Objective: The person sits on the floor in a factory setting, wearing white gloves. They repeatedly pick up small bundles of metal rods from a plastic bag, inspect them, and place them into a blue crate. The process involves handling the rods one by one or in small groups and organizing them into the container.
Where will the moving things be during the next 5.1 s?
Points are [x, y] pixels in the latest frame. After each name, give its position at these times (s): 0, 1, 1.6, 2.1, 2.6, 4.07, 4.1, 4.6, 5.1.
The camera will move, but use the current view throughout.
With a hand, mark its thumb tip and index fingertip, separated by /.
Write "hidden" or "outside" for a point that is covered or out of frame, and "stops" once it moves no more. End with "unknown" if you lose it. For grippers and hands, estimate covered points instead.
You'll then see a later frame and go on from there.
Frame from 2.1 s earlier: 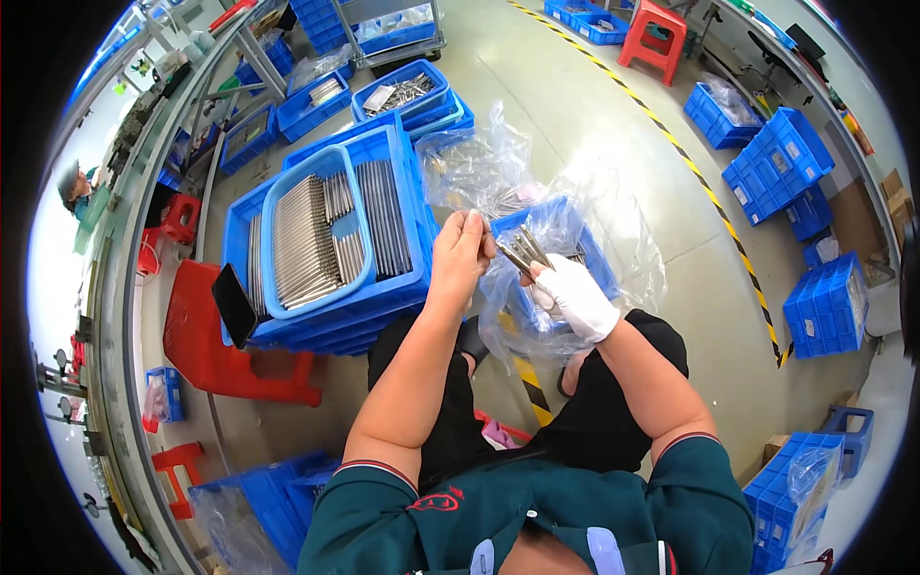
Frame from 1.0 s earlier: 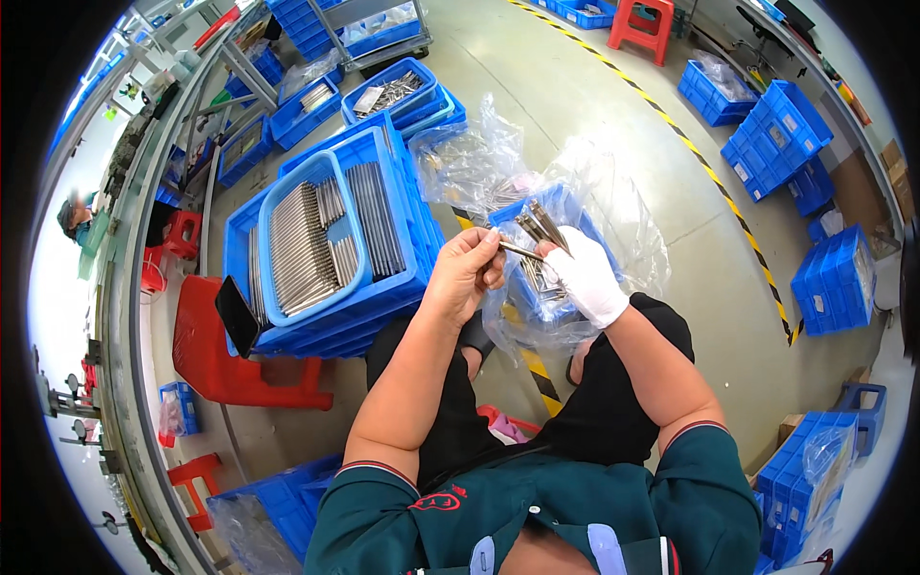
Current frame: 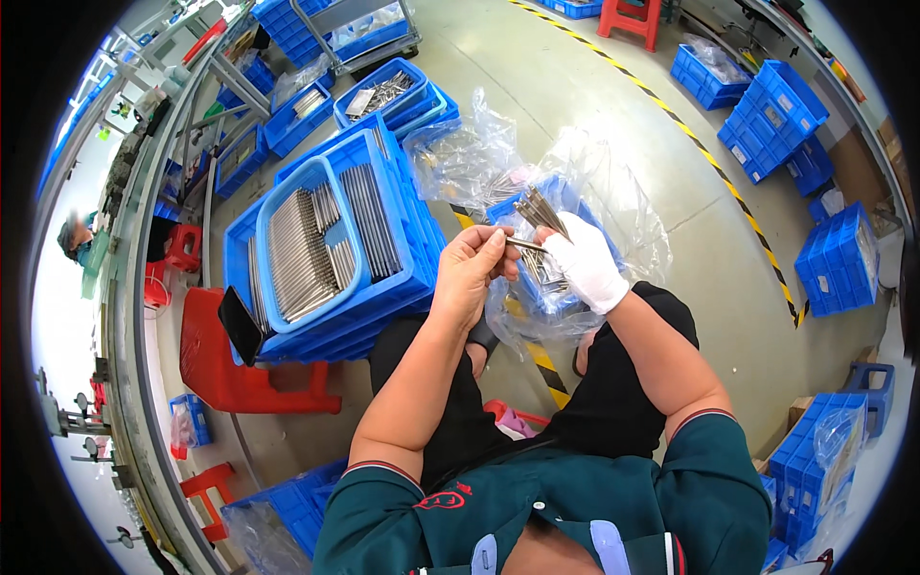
bundle of metal rods: [542, 221] [526, 244] [528, 245] [525, 243] [526, 241] [519, 255] stops
left hand: [499, 233]/[509, 235] [494, 236]/[492, 247] [496, 248]/[496, 244] [483, 239]/[492, 242] [492, 241]/[499, 238] [494, 252]/[493, 252] [494, 252]/[494, 251] [490, 244]/[493, 252] [486, 243]/[491, 246]
right hand: [543, 236]/[542, 240] [529, 258]/[531, 269] [530, 259]/[533, 267] [528, 260]/[533, 262] [531, 255]/[532, 256] [525, 270]/[534, 271] stops

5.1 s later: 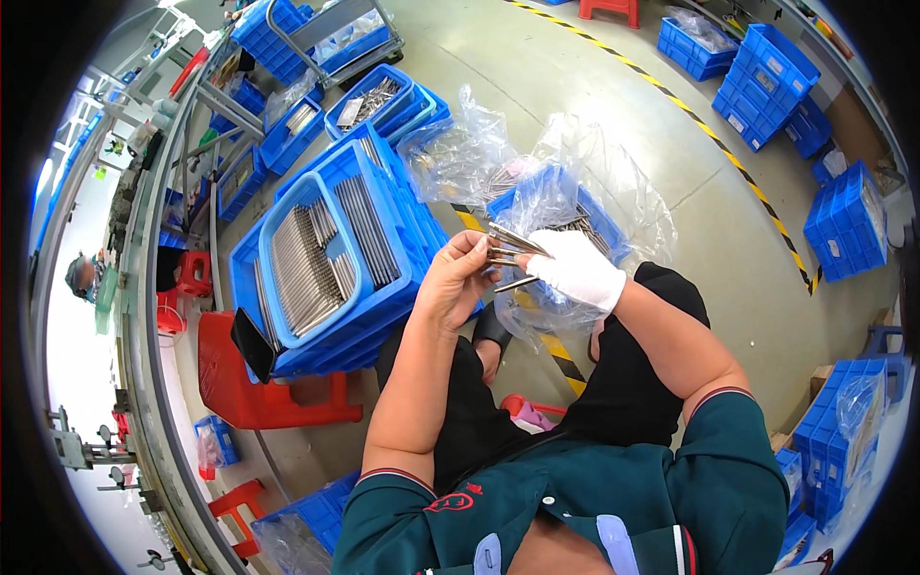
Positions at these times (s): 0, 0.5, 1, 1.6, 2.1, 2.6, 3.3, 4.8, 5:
bundle of metal rods: [516, 247] [520, 247] [520, 244] [524, 244] [515, 264] [509, 261] [514, 261] [509, 272] [510, 276]
right hand: [524, 263]/[531, 262] [526, 263]/[527, 262] [526, 259]/[530, 258] [527, 262]/[533, 267] [520, 274]/[530, 284] [515, 272]/[524, 279] [518, 274]/[528, 280] [514, 285]/[526, 295] [515, 285]/[525, 297]

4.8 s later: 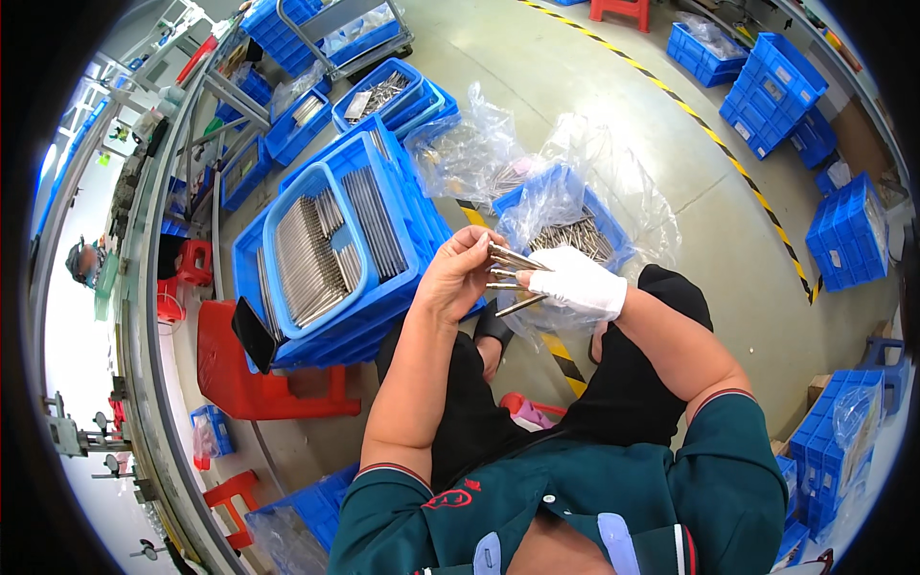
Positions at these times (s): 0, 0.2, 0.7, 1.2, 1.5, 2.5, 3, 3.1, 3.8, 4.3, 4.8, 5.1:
bundle of metal rods: [516, 269] [517, 272] [514, 268] [515, 273] [529, 274] [328, 244] [345, 262] [350, 264] [361, 264] [365, 255] [360, 267] hidden
left hand: [484, 238]/[492, 241] [487, 237]/[498, 239] [491, 237]/[494, 240] [497, 241]/[498, 248] [496, 250]/[487, 255] [501, 229]/[498, 243] [495, 226]/[496, 237] [495, 226]/[497, 238] [498, 220]/[507, 228] [508, 223]/[515, 233] [514, 231]/[518, 229] [512, 232]/[512, 221]
right hand: [521, 282]/[532, 293] [522, 282]/[531, 294] [519, 275]/[533, 287] [524, 279]/[533, 290] [532, 282]/[544, 293] [347, 239]/[342, 231] [351, 257]/[354, 261] [351, 258]/[352, 264] [356, 243]/[347, 251] [339, 234]/[337, 237] [335, 250]/[335, 249] [355, 288]/[355, 278]

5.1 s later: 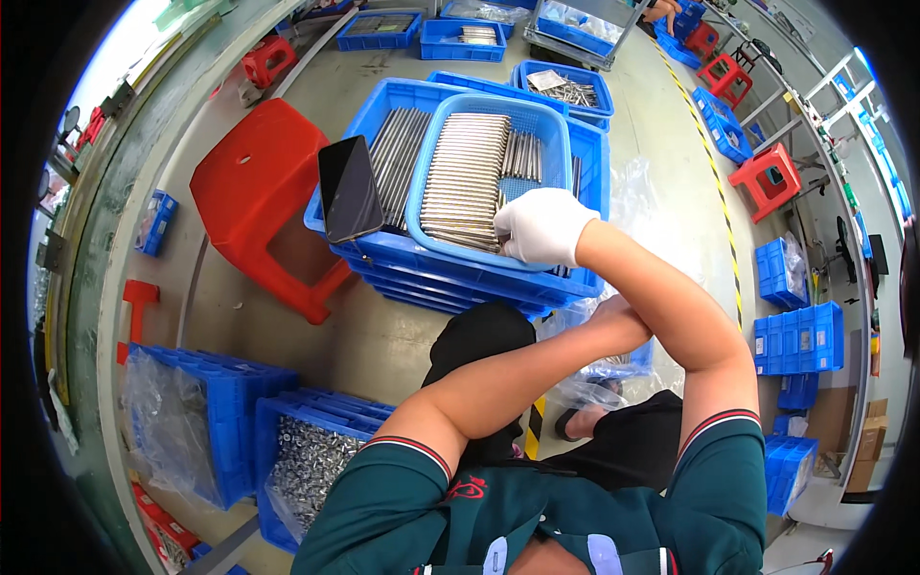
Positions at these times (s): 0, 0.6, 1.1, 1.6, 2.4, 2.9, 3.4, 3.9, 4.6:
left hand: [661, 320]/[655, 309] [659, 322]/[655, 304] [653, 346]/[657, 316] [659, 351]/[666, 321] [643, 326]/[637, 319] [658, 317]/[652, 317] [658, 323]/[652, 322] [660, 324]/[654, 325] [662, 327]/[653, 331]
right hand: [512, 248]/[514, 237] [500, 236]/[497, 236] [461, 230]/[447, 229] [450, 226]/[434, 223] [664, 227]/[660, 222] [623, 347]/[621, 348] [605, 353]/[603, 354] [596, 359]/[597, 360] [583, 362]/[584, 360]

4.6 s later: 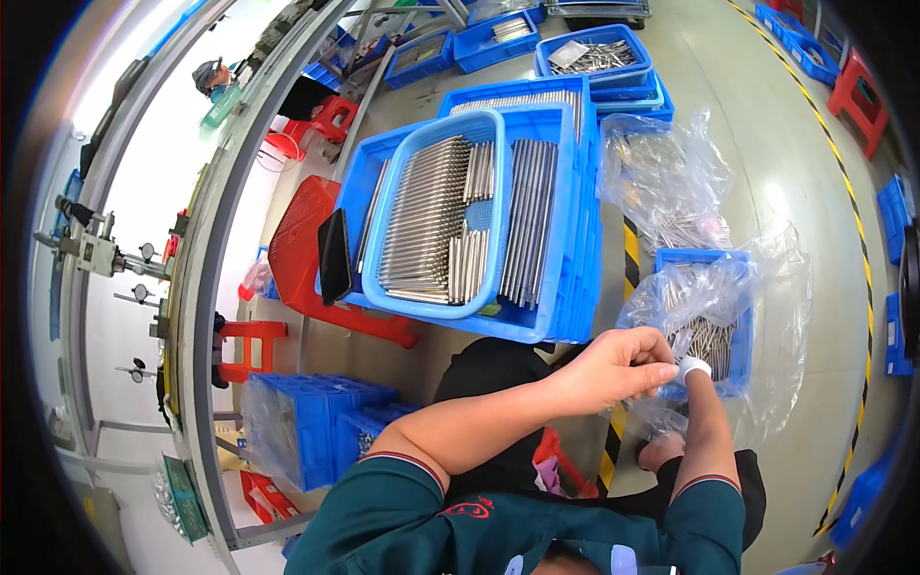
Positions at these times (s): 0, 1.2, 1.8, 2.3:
left hand: [674, 371]/[669, 373] [668, 375]/[664, 375] [667, 363]/[664, 366] [670, 310]/[673, 332]
right hand: [678, 374]/[682, 371] [679, 377]/[681, 376] [696, 368]/[700, 368] [699, 389]/[698, 385]

